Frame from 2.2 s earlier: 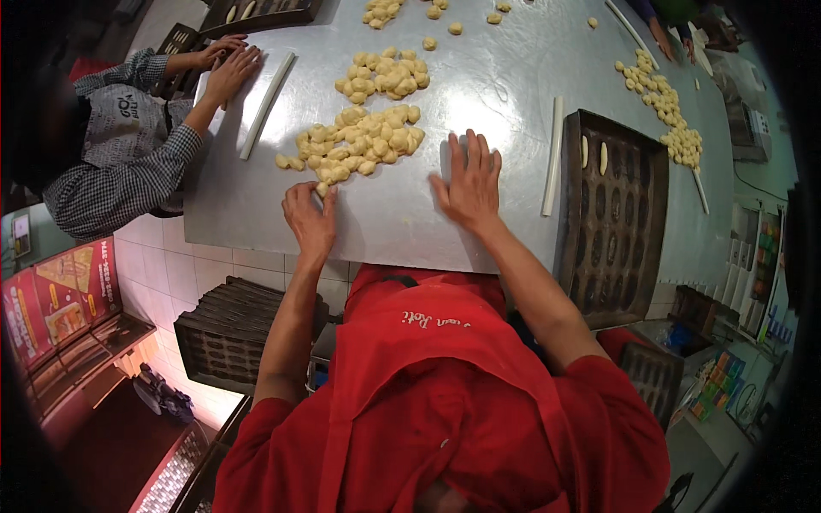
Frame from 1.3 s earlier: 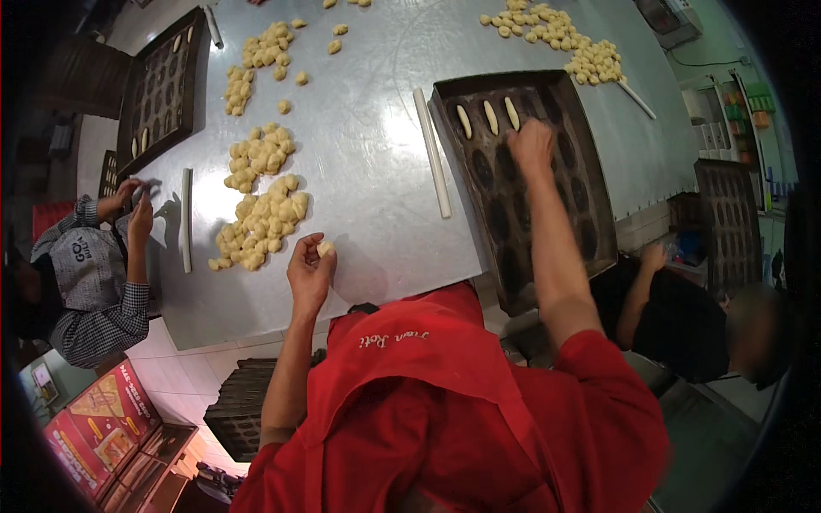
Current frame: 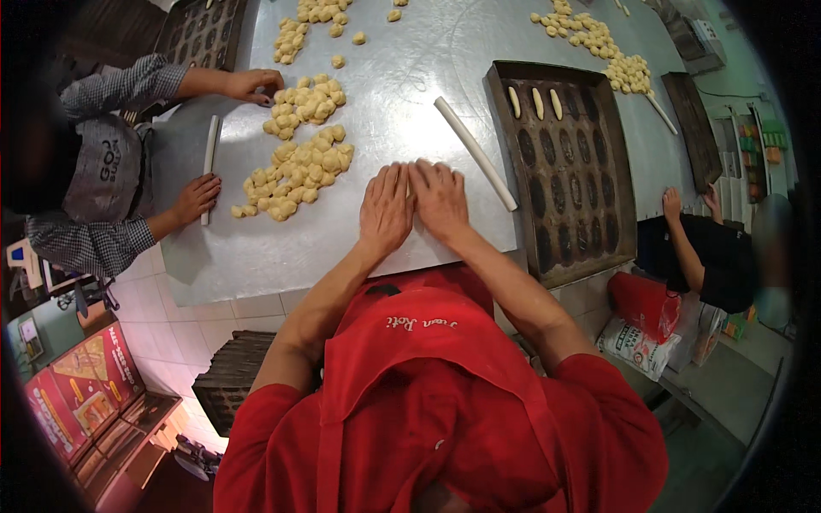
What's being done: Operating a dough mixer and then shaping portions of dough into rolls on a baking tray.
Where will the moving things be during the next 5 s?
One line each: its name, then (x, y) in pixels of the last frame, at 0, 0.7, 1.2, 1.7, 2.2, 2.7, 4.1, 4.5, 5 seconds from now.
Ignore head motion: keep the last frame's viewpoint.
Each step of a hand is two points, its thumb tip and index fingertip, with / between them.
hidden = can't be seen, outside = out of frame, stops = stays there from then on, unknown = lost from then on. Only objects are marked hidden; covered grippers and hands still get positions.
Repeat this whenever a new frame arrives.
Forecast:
white rolling pin: (476, 153) (476, 153) (476, 153) (476, 153) (456, 149) (432, 173) (438, 186) (433, 152) (433, 152)
dough piece: hidden hidden (428, 183) (567, 103) (573, 107) stops
dough piece: hidden hidden hidden (231, 224) (268, 225) (415, 194) (412, 190) (418, 204) (403, 210)
dough piece: hidden hidden hidden hidden hidden (409, 164) (414, 118) stops
left hand: (412, 196)/(405, 167) (273, 218)/(254, 213) (244, 199)/(240, 217) (231, 215)/(227, 220) (270, 217)/(266, 217) (417, 162)/(408, 148) (418, 249)/(424, 215) (413, 227)/(409, 197) (409, 233)/(408, 215)
right hand: (419, 188)/(415, 171) (370, 193)/(385, 152) (443, 184)/(442, 176) (562, 116)/(570, 106) (470, 177)/(474, 157) (423, 183)/(422, 176) (445, 190)/(444, 179) (438, 207)/(419, 193) (399, 192)/(390, 170)

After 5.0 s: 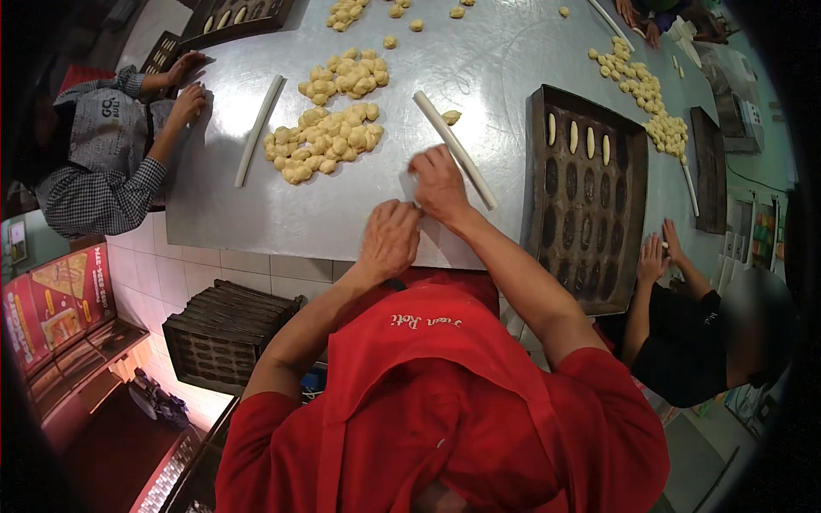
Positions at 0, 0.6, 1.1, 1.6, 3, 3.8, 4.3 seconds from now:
white rolling pin: (455, 149) (455, 149) (455, 149) (455, 149) (496, 165) (517, 159) (517, 159)
dough piece: (416, 205) (474, 175) (528, 149) (623, 155) stops
dough piece: (450, 117) (450, 117) (410, 143) (381, 198) (437, 195) (434, 203) (433, 208)
dough piece: hidden hidden hidden hidden hidden (292, 185) (270, 222)
left hand: (415, 229)/(419, 211) (437, 114)/(434, 101) (410, 143)/(405, 130) (383, 199)/(383, 190) (431, 210)/(434, 184) (293, 186)/(280, 182) (268, 226)/(264, 216)
right hand: (415, 186)/(412, 162) (391, 194)/(404, 160) (530, 160)/(535, 153) (566, 160)/(577, 154) (461, 176)/(465, 160) (403, 195)/(420, 153) (447, 218)/(447, 204)

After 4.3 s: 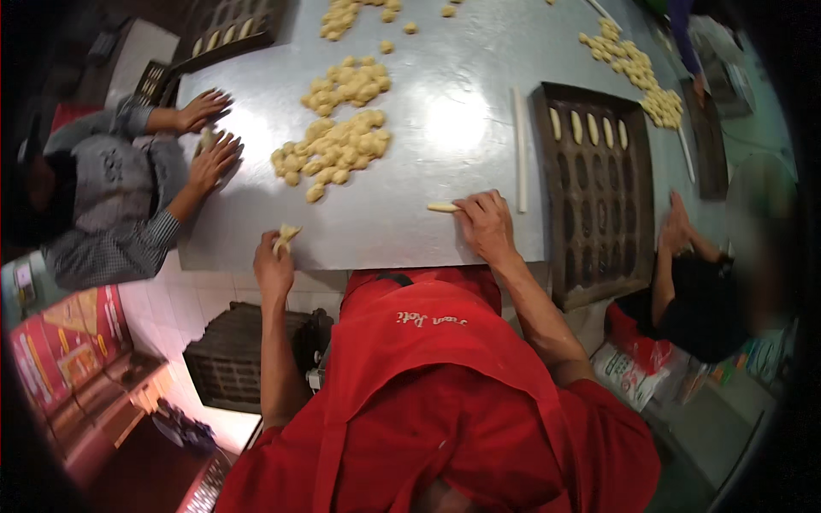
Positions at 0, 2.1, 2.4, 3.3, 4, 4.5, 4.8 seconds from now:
white rolling pin: (521, 149) (479, 184) (479, 164) (479, 164) (479, 164) (456, 176) (454, 212)
dough piece: (444, 206) (558, 160) stops
dough piece: (282, 241) (450, 191) (450, 198) (443, 208) (577, 165) stops
dough piece: (291, 231) (446, 120) (446, 120) (448, 119) (445, 179) (452, 180) (450, 189)
left hand: (280, 245)/(275, 236) (441, 234)/(451, 203) (439, 233)/(447, 205) (449, 123)/(448, 110) (450, 183)/(445, 171) (443, 154)/(442, 117) (438, 219)/(441, 181)
right hand: (460, 215)/(458, 201) (482, 200)/(488, 187) (451, 223)/(451, 208) (439, 217)/(449, 191) (543, 175)/(552, 158) (468, 181)/(467, 166) (462, 223)/(469, 204)

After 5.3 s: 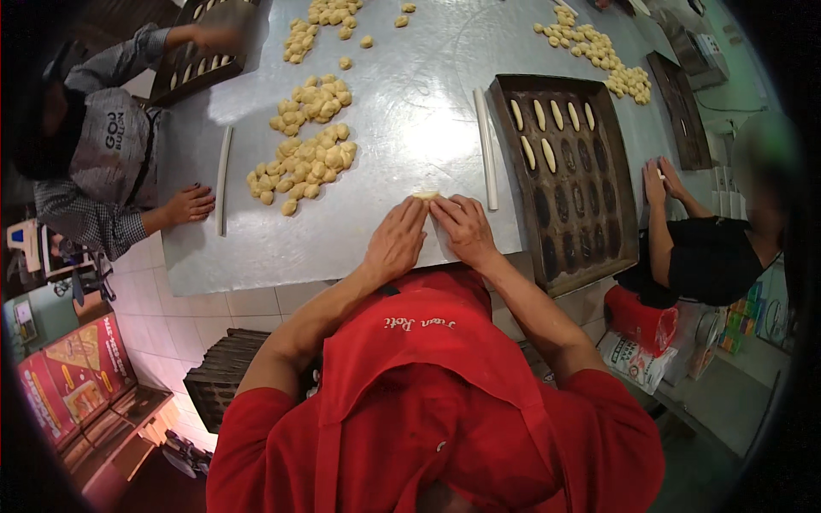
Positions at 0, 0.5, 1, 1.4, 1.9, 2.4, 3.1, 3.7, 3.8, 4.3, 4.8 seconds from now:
white rolling pin: (488, 147) (488, 147) (488, 147) (488, 147) (480, 144) (441, 187) (504, 145) stops
dough piece: (426, 196) (426, 200) (425, 203) (618, 136) (570, 153) stops
dough piece: hidden (291, 208) (360, 223) (378, 197) (423, 184) (425, 181) (425, 194) (480, 164) (489, 159) (534, 136) (586, 152)
dough piece: hidden hidden hidden hidden hidden hidden hidden (270, 198) (269, 197) (360, 219) (401, 194)
left hand: (425, 232)/(423, 202) (295, 214)/(278, 208) (363, 224)/(355, 213) (382, 195)/(378, 187) (422, 191)/(423, 167) (412, 187)/(409, 150) (421, 230)/(425, 202) (280, 197)/(267, 209) (274, 192)/(265, 206) (364, 219)/(356, 215) (405, 197)/(397, 180)
right hand: (438, 215)/(432, 202) (399, 219)/(408, 178) (436, 211)/(440, 189) (595, 141)/(605, 141) (473, 154)/(481, 141) (435, 198)/(443, 176) (439, 210)/(435, 201) (394, 170)/(405, 141) (396, 193)/(400, 170) (543, 146)/(548, 140) (478, 169)/(490, 149)

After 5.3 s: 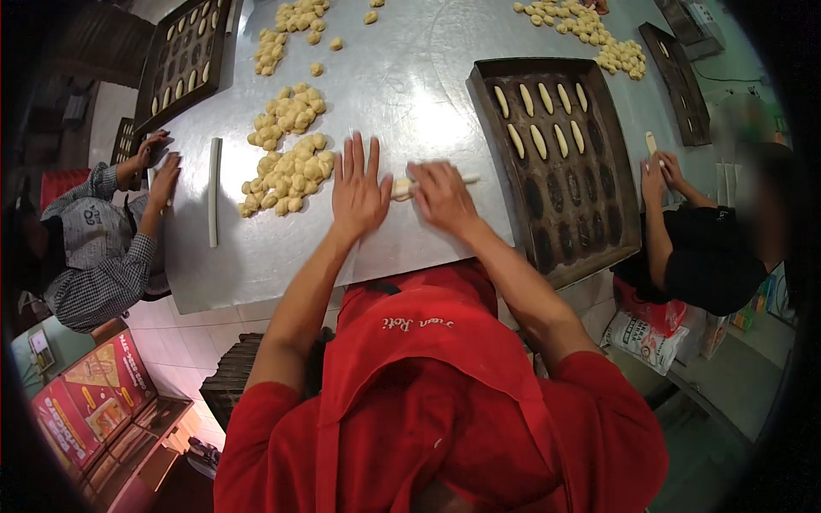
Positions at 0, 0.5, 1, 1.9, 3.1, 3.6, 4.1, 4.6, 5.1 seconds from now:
white rolling pin: (410, 186) (448, 171) (468, 153) (468, 153) (468, 153) (415, 194) (436, 185) (463, 156) (463, 156)
dough piece: (402, 190) (405, 194) (395, 208) (420, 186) (593, 138) stops
dough piece: hidden hidden hidden (279, 246) (407, 193) (402, 193) (404, 196) (398, 209) (462, 187)
dough piece: hidden hidden hidden (281, 234) (397, 118) stops
left hand: (386, 175)/(379, 137) (408, 237)/(410, 204) (404, 237)/(402, 215) (278, 245)/(268, 234) (411, 201)/(403, 175) (389, 183)/(377, 145) (402, 232)/(407, 198) (400, 244)/(405, 223) (329, 138)/(320, 123)
right hand: (417, 189)/(411, 172) (444, 185)/(449, 170) (401, 178)/(399, 171) (437, 195)/(434, 183) (434, 148)/(441, 113) (424, 195)/(418, 176) (436, 196)/(441, 181) (405, 197)/(403, 178) (362, 183)/(374, 147)

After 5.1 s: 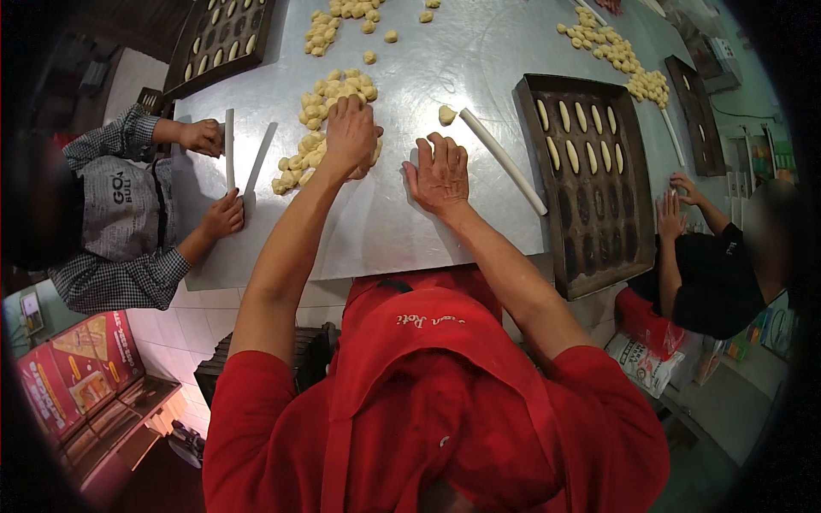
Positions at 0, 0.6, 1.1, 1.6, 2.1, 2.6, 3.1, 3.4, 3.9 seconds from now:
white rolling pin: (504, 160) (504, 160) (496, 168) (462, 204) (503, 173) (503, 173) (503, 173) (503, 173) (488, 185)
dough piece: (504, 190) (595, 174) (565, 204) stops
dough piece: (446, 115) (446, 115) (446, 115) (446, 115) (446, 115) (446, 115) (424, 113) (404, 167) (448, 192)
dough piece: hidden (390, 186) (446, 192) (446, 193) (439, 216) (440, 217) (441, 219) (593, 177) (586, 202)
left hand: (376, 126)/(369, 110) (399, 184)/(397, 176) (443, 210)/(454, 183) (432, 210)/(435, 172) (438, 225)/(444, 191) (392, 179)/(393, 164) (435, 116)/(423, 108) (407, 167)/(399, 159) (438, 204)/(445, 182)
right hand: (404, 175)/(421, 141) (587, 189)/(599, 183) (494, 182)/(502, 168) (454, 223)/(465, 200) (455, 221)/(453, 195) (415, 228)/(430, 188) (452, 231)/(455, 213) (590, 192)/(609, 187) (478, 195)/(483, 179)

